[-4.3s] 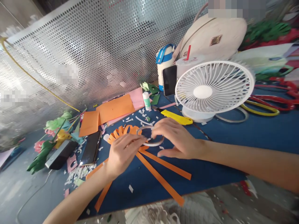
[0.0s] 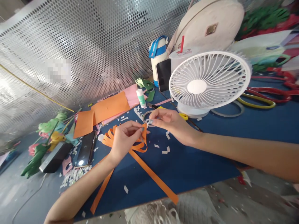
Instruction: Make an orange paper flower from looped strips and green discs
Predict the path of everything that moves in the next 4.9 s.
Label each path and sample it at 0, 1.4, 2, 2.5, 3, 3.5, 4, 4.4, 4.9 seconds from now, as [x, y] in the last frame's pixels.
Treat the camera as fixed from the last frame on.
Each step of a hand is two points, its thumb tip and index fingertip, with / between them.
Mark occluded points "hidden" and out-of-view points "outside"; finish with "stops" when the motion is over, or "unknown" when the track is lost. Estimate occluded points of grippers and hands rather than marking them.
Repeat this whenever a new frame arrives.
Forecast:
right hand: [149, 121]/[152, 122] [147, 126]/[149, 127] [146, 127]/[148, 129] [146, 128]/[146, 129] [148, 128]/[146, 132] [149, 128]/[146, 131] [148, 128]/[146, 132] [149, 128]/[147, 131] [152, 121]/[155, 127]

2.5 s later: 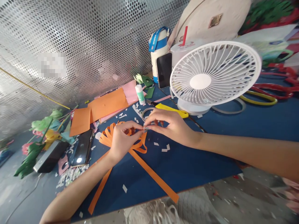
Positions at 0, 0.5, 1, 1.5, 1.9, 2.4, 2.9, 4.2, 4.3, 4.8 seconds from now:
orange paper strip flower: [125, 139] [125, 139] [124, 139] [124, 139] [124, 139] [124, 139] [125, 139] [112, 141] stops
left hand: [145, 129]/[145, 132] [142, 130]/[145, 131] [141, 129]/[145, 130] [141, 130]/[144, 131] [141, 130]/[144, 131] [138, 128]/[144, 128] [144, 130]/[147, 132] [111, 139]/[111, 135] [112, 136]/[110, 133] [115, 140]/[116, 137]
right hand: [146, 126]/[146, 127] [148, 126]/[145, 130] [149, 126]/[146, 129] [148, 126]/[146, 129] [148, 126]/[146, 129] [152, 119]/[154, 124] [147, 129]/[142, 132] [139, 142]/[144, 145] [135, 142]/[141, 145] [124, 139]/[130, 142]

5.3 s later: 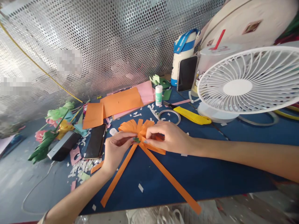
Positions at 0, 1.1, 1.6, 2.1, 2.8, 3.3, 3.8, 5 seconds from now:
left hand: [135, 138]/[136, 135] [140, 137]/[132, 131] [140, 137]/[131, 131] [139, 137]/[130, 129] [141, 138]/[131, 129] [140, 138]/[130, 129] [142, 140]/[131, 127] [128, 132]/[124, 118]
right hand: [146, 140]/[151, 142] [145, 141]/[150, 144] [146, 140]/[152, 144] [144, 141]/[152, 144] [146, 140]/[155, 144] [146, 140]/[154, 143] [146, 141]/[155, 143] [151, 123]/[147, 122]

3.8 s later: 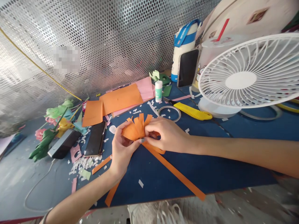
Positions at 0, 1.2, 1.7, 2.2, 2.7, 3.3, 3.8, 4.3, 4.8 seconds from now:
thin white tape roll: [169, 114] [169, 114] [169, 114] [169, 114] [167, 114] [162, 110] stops
left hand: [142, 136]/[130, 124] [127, 129]/[123, 115] [125, 130]/[126, 117] [132, 133]/[135, 129] [125, 133]/[132, 137] [132, 142]/[140, 145] [216, 198]/[218, 189] [212, 202]/[202, 170] [197, 172]/[198, 172]
right hand: [146, 137]/[155, 139] [150, 120]/[146, 119] [154, 119]/[149, 111] [157, 112]/[153, 113] [167, 122]/[170, 121] [160, 106]/[162, 108] [168, 115]/[162, 110] [169, 116]/[164, 112] [170, 116]/[164, 112]

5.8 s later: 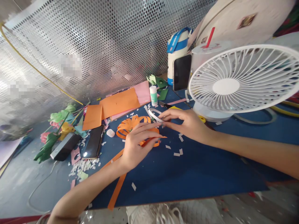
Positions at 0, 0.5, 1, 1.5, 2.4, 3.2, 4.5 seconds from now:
orange paper strip flower: [135, 132] [137, 133] [138, 134] [137, 134] [136, 133] [136, 136] [140, 138]
thin white tape roll: [156, 116] [154, 122] [155, 123] [157, 126] [157, 115] [158, 114] [156, 122]
left hand: [157, 136]/[163, 138] [153, 132]/[151, 130] [155, 131]/[152, 129] [154, 131]/[151, 129] [146, 122]/[149, 128] [143, 129]/[156, 127] [152, 127]/[153, 128]
right hand: [161, 123]/[159, 120] [159, 129]/[161, 131] [162, 128]/[163, 131] [159, 127]/[163, 130] [164, 118]/[163, 119] [165, 117]/[164, 118] [159, 127]/[157, 126]

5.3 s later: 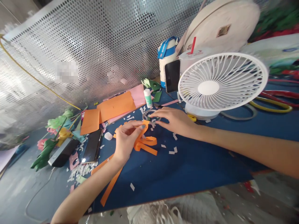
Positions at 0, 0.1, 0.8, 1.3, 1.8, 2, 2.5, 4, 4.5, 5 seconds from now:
left hand: [145, 126]/[145, 124] [146, 126]/[145, 123] [148, 128]/[150, 126] [149, 130]/[147, 129] [150, 132]/[149, 128] [149, 132]/[150, 127] [150, 130]/[150, 128] [151, 134]/[157, 129] [151, 132]/[153, 132] [150, 133]/[153, 133]
right hand: [155, 121]/[150, 120] [154, 121]/[150, 120] [154, 125]/[156, 127] [153, 127]/[155, 129] [153, 126]/[156, 129] [153, 125]/[156, 128] [155, 123]/[158, 126] [152, 128]/[159, 126] [156, 129]/[158, 134] [156, 129]/[152, 131]

